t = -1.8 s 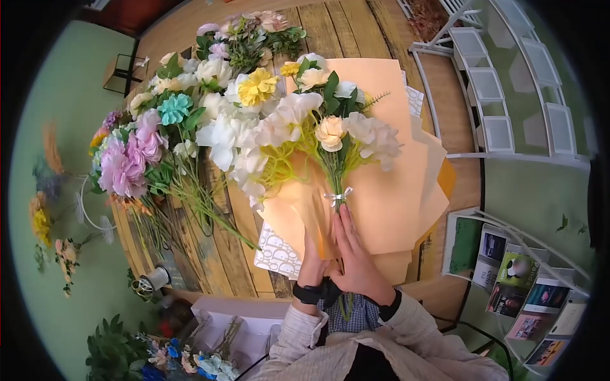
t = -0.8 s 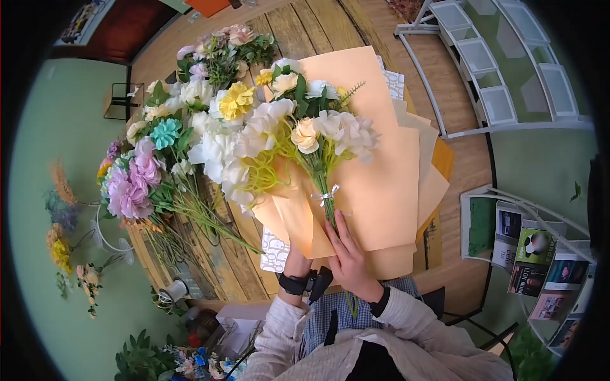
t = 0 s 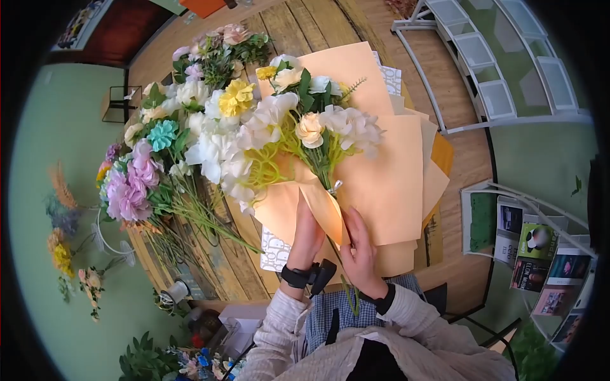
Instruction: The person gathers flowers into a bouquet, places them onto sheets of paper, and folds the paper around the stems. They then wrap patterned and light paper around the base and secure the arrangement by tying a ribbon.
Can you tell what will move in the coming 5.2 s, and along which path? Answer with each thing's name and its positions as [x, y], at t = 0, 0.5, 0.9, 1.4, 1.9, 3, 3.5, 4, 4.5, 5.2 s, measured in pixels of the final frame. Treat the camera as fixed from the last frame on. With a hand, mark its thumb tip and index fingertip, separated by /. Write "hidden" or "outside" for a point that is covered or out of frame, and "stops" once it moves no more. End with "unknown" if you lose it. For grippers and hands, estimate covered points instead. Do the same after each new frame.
bouquet of white, peach and yellow flowers: [307, 131] [304, 131] [306, 131] [303, 132] [300, 134] [297, 136] [301, 137] [302, 144] [301, 154] [304, 152]
peach wrapping paper sheet: [343, 194] [340, 193] [340, 192] [340, 194] [342, 199] [334, 195] [338, 201] [343, 203] [339, 208] [338, 216]
left hand: [315, 193]/[322, 188] [317, 194]/[311, 186] [325, 208]/[315, 197] [331, 220]/[337, 214] [333, 215]/[332, 211] [331, 218]/[326, 213] [333, 220]/[329, 215] [329, 234]/[327, 221] [333, 238]/[325, 227] [334, 235]/[328, 223]
right hand: [340, 240]/[344, 214] [352, 213]/[349, 207] [351, 207]/[351, 199] [342, 212]/[345, 208] [373, 245]/[366, 240] [374, 208]/[352, 201] [385, 223]/[378, 202] [392, 144]/[379, 118] [377, 136]/[373, 137] [360, 260]/[343, 253]

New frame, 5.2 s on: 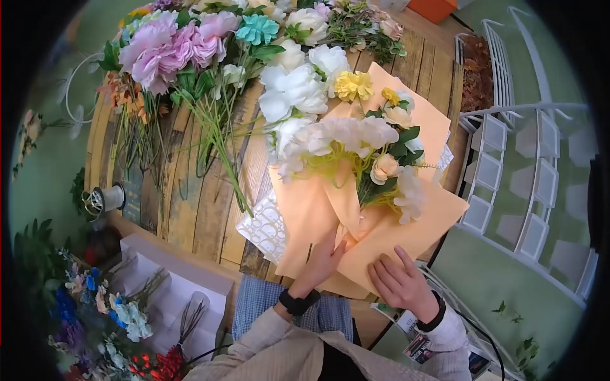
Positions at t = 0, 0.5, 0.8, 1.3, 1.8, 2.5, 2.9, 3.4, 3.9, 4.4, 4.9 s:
peach wrapping paper sheet: [370, 231] [372, 218] [363, 222] [364, 219] [363, 218] [361, 218] [362, 213] [369, 221] [364, 224] [370, 230] [365, 229]
left hand: [344, 242]/[341, 227] [327, 234]/[346, 247] [331, 232]/[345, 245] [331, 226]/[330, 217] [333, 233]/[344, 219] [339, 246]/[338, 216] [350, 232]/[347, 227] [344, 235]/[348, 231] [344, 237]/[344, 234] [343, 241]/[347, 236] [337, 246]/[345, 235]
right hand: [382, 276]/[375, 265] [333, 213]/[332, 212] [372, 244]/[374, 237] [343, 238]/[343, 226] [354, 232]/[349, 221] [352, 229]/[343, 225] [391, 226]/[400, 215] [443, 205]/[445, 203] [420, 231]/[422, 226] [379, 241]/[370, 238] [372, 242]/[368, 234]

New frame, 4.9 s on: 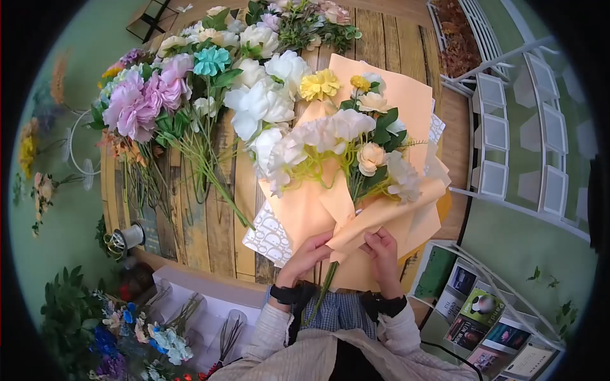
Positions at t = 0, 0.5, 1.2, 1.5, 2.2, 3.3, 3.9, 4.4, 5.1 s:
bouquet of white, peach and yellow flowers: [362, 152] [360, 152] [357, 150] [363, 153] [364, 155] [363, 165] [354, 158] hidden [84, 61]
peach wrapping paper sheet: [360, 221] [358, 223] [354, 219] [357, 221] [358, 222] [357, 233] [362, 242] [421, 309] [155, 240]
left hand: [333, 243]/[342, 230] [329, 238]/[334, 232] [323, 232]/[327, 229] [329, 232]/[334, 224] [335, 237]/[327, 241] [328, 242]/[328, 242] [356, 277]/[332, 257] [363, 328]/[296, 283] [69, 216]/[77, 201]
right hand: [369, 233]/[364, 225] [362, 246]/[362, 235] [350, 236]/[350, 225] [351, 233]/[346, 224] [356, 257]/[351, 248] [346, 261]/[340, 245] [344, 260]/[334, 255] [387, 354]/[366, 320] [165, 241]/[170, 185]

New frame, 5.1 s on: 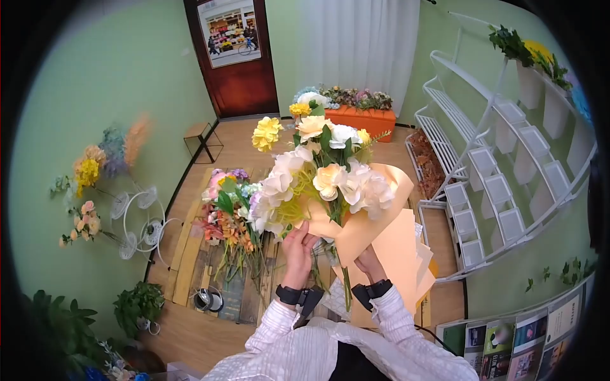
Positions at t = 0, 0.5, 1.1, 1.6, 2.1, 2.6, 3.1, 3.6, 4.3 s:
bouquet of white, peach and yellow flowers: [326, 179] [339, 177] [345, 150] [339, 153] [319, 190] [300, 214] [267, 228] [275, 224] [285, 221]
peach wrapping paper sheet: [355, 232] [362, 232] [369, 210] [357, 211] [337, 237] [321, 259] [294, 267] [298, 265] [306, 265]
left hand: [303, 224]/[308, 221] [333, 242]/[334, 229] [361, 235]/[356, 234] [352, 235]/[347, 235] [332, 259]/[327, 261] [321, 277]/[315, 280] [294, 289]/[291, 292] [297, 285]/[294, 289] [302, 285]/[299, 287]
right hand: [348, 240]/[347, 228] [355, 238]/[353, 228] [357, 226]/[357, 213] [369, 240]/[357, 228] [402, 285]/[413, 280] [354, 295]/[356, 290] [348, 280]/[342, 271] [351, 270]/[348, 257] [346, 282]/[343, 273]

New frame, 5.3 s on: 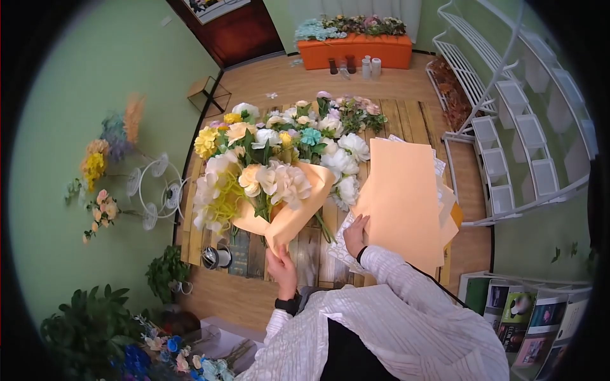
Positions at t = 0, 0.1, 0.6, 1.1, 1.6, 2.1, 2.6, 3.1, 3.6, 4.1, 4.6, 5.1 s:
bouquet of white, peach and yellow flowers: [252, 178] [252, 177] [254, 176] [248, 173] [285, 161] [364, 174] [378, 172] [373, 177] [369, 176] [362, 177] [358, 176] [364, 180]
peach wrapping paper sheet: [284, 223] [284, 222] [285, 220] [282, 215] [314, 206] [380, 214] [388, 208] [390, 211] [384, 215] [377, 217] stops
white patterned paper sheet with beige back: [345, 244] [344, 243] [345, 243] [339, 244] [389, 213] [409, 236] [418, 236] [417, 250] [409, 254] [408, 254] [407, 243] [407, 237]
left hand: [281, 247]/[280, 250] [281, 246]/[280, 249] [282, 245]/[281, 248] [278, 241]/[276, 244] [309, 233]/[307, 237] [373, 234]/[369, 239] [388, 225]/[383, 231] [388, 226]/[388, 225] [380, 232]/[379, 233] [371, 233]/[370, 231] [372, 230]/[373, 229] [374, 235]/[371, 234]
right hand: [352, 231]/[356, 221] [353, 231]/[357, 221] [357, 235]/[362, 229] [343, 234]/[343, 233] [431, 208]/[422, 202] [432, 243]/[430, 239] [436, 248]/[439, 240] [440, 255]/[443, 247] [416, 286]/[412, 273] [425, 276]/[419, 268] [426, 249]/[426, 250] [428, 240]/[430, 243]

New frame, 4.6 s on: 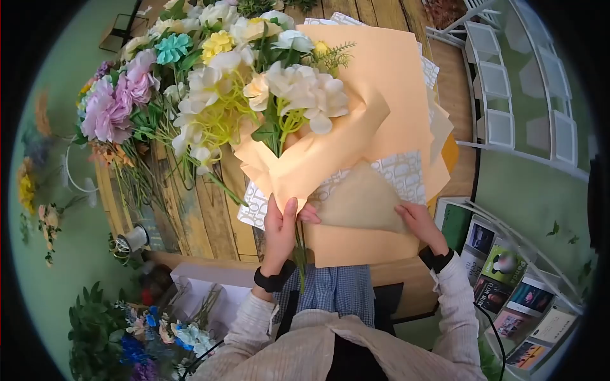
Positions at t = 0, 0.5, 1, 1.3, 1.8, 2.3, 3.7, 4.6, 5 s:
bouquet of white, peach and yellow flowers: [256, 93] [277, 95] [252, 92] [267, 93] [288, 96] [291, 93] [290, 94] [296, 93] [297, 93]
peach wrapping paper sheet: [305, 160] [310, 160] [302, 161] [316, 157] [329, 155] [333, 151] [328, 155] [333, 154] [333, 153]
white patterned paper sheet with beige back: [365, 196] [365, 189] [367, 183] [372, 181] [379, 182] [387, 182] [388, 183] [391, 180] [393, 179]
left hand: [290, 199]/[296, 192] [301, 197]/[298, 191] [289, 204]/[291, 186] [304, 201]/[310, 186] [324, 191]/[322, 176] [328, 189]/[326, 176] [321, 192]/[324, 181] [330, 188]/[333, 178] [331, 188]/[331, 176]
right hand: [398, 209]/[398, 208] [402, 197]/[404, 200] [401, 186]/[402, 189] [400, 186]/[403, 192] [404, 185]/[407, 190] [354, 221]/[355, 197] [353, 221]/[363, 193] [349, 217]/[354, 189] [371, 200]/[389, 172]

